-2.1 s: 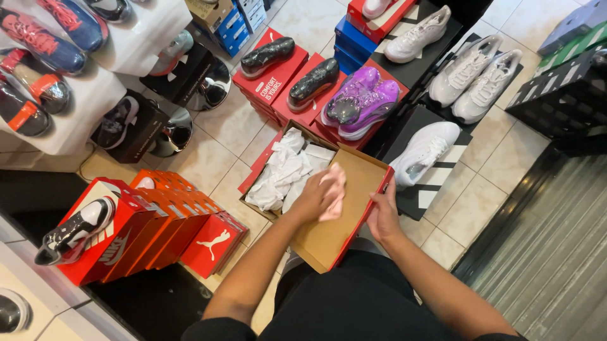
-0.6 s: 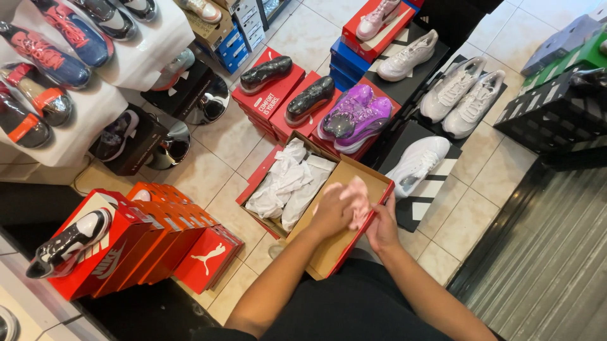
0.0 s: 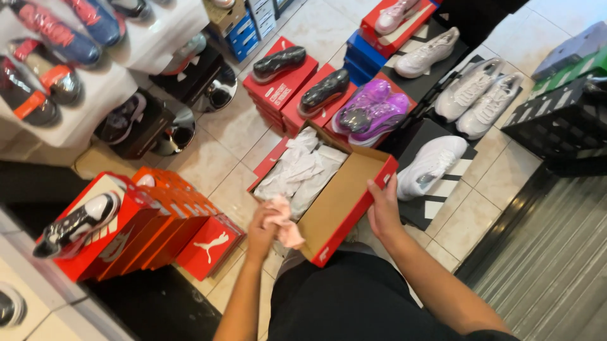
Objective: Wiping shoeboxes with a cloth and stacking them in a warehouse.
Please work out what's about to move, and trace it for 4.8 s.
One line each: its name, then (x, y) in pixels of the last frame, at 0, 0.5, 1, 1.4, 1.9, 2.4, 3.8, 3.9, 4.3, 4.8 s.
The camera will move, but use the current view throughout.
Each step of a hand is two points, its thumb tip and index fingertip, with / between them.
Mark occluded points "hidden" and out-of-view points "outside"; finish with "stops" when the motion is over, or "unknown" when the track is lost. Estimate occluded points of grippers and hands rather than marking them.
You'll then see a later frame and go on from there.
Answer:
pink cloth: (284, 222) (269, 239) (277, 222) (231, 280) (195, 290) (212, 272) (219, 255) (218, 254) (218, 249) (224, 250)
red Puma shoebox: (322, 189) (288, 168) (295, 164) (259, 213) (211, 255) (223, 247) (238, 241) (238, 240) (239, 237) (236, 228)
left hand: (275, 220)/(281, 215) (266, 212)/(260, 211) (269, 191)/(262, 191) (219, 248)/(220, 243) (179, 271)/(192, 281) (200, 255)/(204, 267) (198, 252)/(190, 255) (198, 251)/(189, 254) (214, 234)/(206, 236) (219, 244)/(211, 244)
right hand: (370, 180)/(393, 164) (338, 135)/(344, 121) (320, 148)/(324, 139) (289, 199)/(293, 167) (235, 247)/(240, 230) (234, 236)/(235, 221) (242, 230)/(243, 218) (243, 231)/(243, 218) (244, 230)/(244, 218) (240, 217)/(243, 204)

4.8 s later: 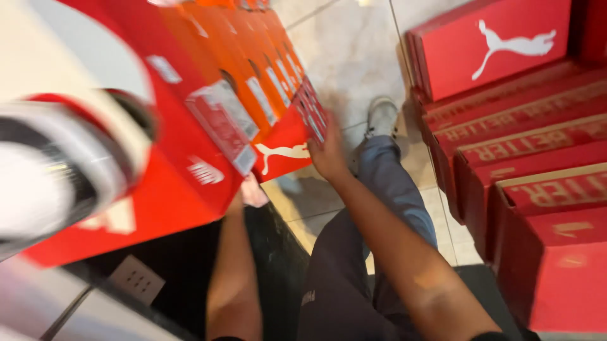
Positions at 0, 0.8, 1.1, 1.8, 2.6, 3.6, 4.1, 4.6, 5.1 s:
pink cloth: (253, 191) (387, 187) (398, 164) (351, 158) hidden hidden hidden hidden outside
red Puma shoebox: (284, 147) outside stops
red Puma shoebox: (495, 47) (450, 103) (445, 97) (410, 109) hidden hidden hidden hidden outside
left hand: (243, 173)/(226, 168) (395, 155)/(380, 145) (402, 129)/(381, 124) (356, 118)/(347, 125) unknown
right hand: (305, 140)/(323, 111) (499, 85)/(506, 73) (472, 89)/(504, 65) (444, 99)/(460, 76) unknown

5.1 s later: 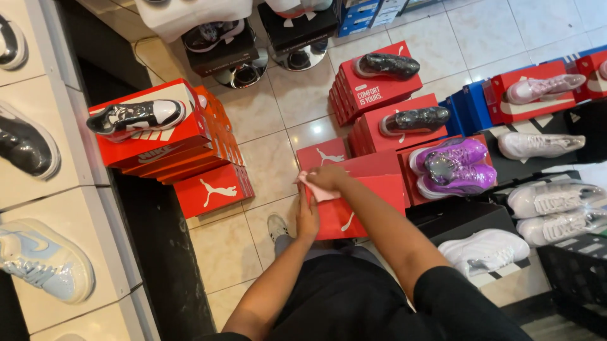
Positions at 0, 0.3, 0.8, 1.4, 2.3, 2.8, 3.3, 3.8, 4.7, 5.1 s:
pink cloth: (319, 187) (372, 174) (360, 199) (387, 184) (329, 233) (333, 235) (312, 204) (308, 227) (291, 214) (325, 226)
red Puma shoebox: (357, 206) (355, 202) (357, 199) (351, 197) (353, 198) (357, 194) (361, 197) (359, 196) (367, 217) (370, 232)
left hand: (314, 196)/(303, 183) (315, 194)/(302, 181) (312, 192)/(302, 179) (311, 193)/(302, 180) (310, 192)/(299, 179) (333, 262)/(335, 228) (307, 191)/(313, 198) (314, 214)/(308, 215) (286, 194)/(301, 199) (327, 234)/(335, 220)
right hand: (308, 176)/(313, 171) (356, 169)/(358, 164) (351, 217)/(343, 198) (381, 190)/(396, 168) (330, 216)/(335, 216) (342, 228)/(326, 224) (378, 205)/(413, 170) (378, 202)/(415, 173) (436, 251)/(438, 231) (420, 284)/(428, 275)

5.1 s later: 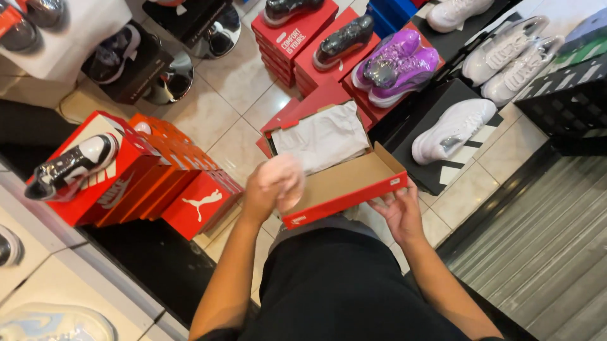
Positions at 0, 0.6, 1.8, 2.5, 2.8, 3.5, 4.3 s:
pink cloth: (284, 181) (372, 158) (346, 180) (347, 183) (307, 180) (268, 173) (215, 232)
red Puma shoebox: (332, 166) (352, 155) (352, 150) (338, 157) (329, 164) (310, 126) (244, 166)
left hand: (288, 187)/(290, 171) (395, 180)/(392, 156) (337, 194)/(360, 182) (340, 200)/(367, 187) (296, 187)/(307, 171) (267, 162)/(255, 152) (203, 210)/(200, 207)
right hand: (399, 189)/(403, 178) (408, 178)/(414, 166) (414, 165)/(417, 155) (405, 170)/(407, 163) (402, 170)/(403, 165) (347, 104)/(353, 91) (285, 148)/(281, 131)

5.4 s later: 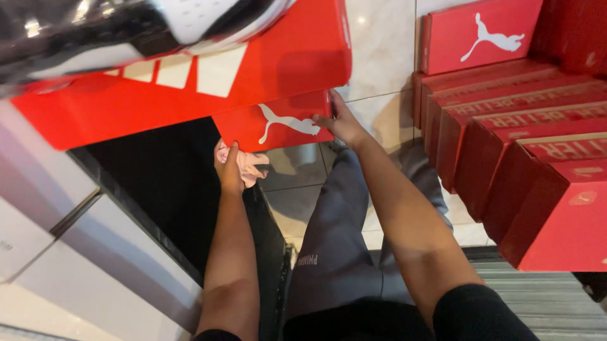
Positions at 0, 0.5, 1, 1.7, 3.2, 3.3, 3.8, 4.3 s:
pink cloth: (245, 165) (245, 163) (241, 169) outside (475, 51) (465, 47) (516, 25) outside
red Puma shoebox: (277, 121) (273, 124) (305, 131) stops
red Puma shoebox: (482, 35) (482, 35) (482, 35) (482, 35) (439, 50) (436, 42) (469, 15) outside
left hand: (243, 134)/(230, 128) (243, 135)/(230, 130) (228, 153)/(218, 149) (583, 57)/(549, 2) (402, 41)/(385, 42) (406, 28)/(386, 33) (426, 2)/(414, 6) outside
right hand: (307, 119)/(320, 87) (302, 109)/(320, 86) (312, 126)/(333, 95) outside (476, 44)/(479, 44) (471, 39)/(468, 43) (522, 18)/(519, 6) outside

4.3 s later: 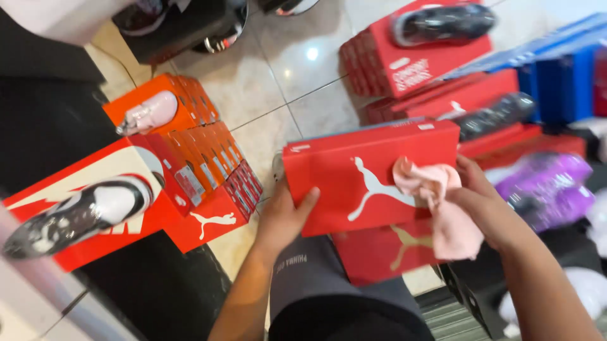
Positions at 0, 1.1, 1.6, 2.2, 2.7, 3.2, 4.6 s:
pink cloth: (441, 204) (425, 288) (415, 279) (421, 262) (374, 203) (455, 204) (427, 248)
red Puma shoebox: (372, 180) (453, 281) (446, 273) (447, 264) (446, 248) (450, 264) (451, 256)
left hand: (314, 188)/(301, 172) (384, 280)/(362, 257) (379, 261)/(360, 240) (374, 258)/(357, 237) (398, 260)/(364, 237) (399, 270)/(366, 244) (370, 258)/(362, 237)
right hand: (442, 191)/(441, 158) (414, 311)/(410, 281) (403, 297)/(409, 268) (419, 285)/(408, 263) (368, 205)/(369, 196) (439, 213)/(433, 196) (427, 286)/(418, 266)

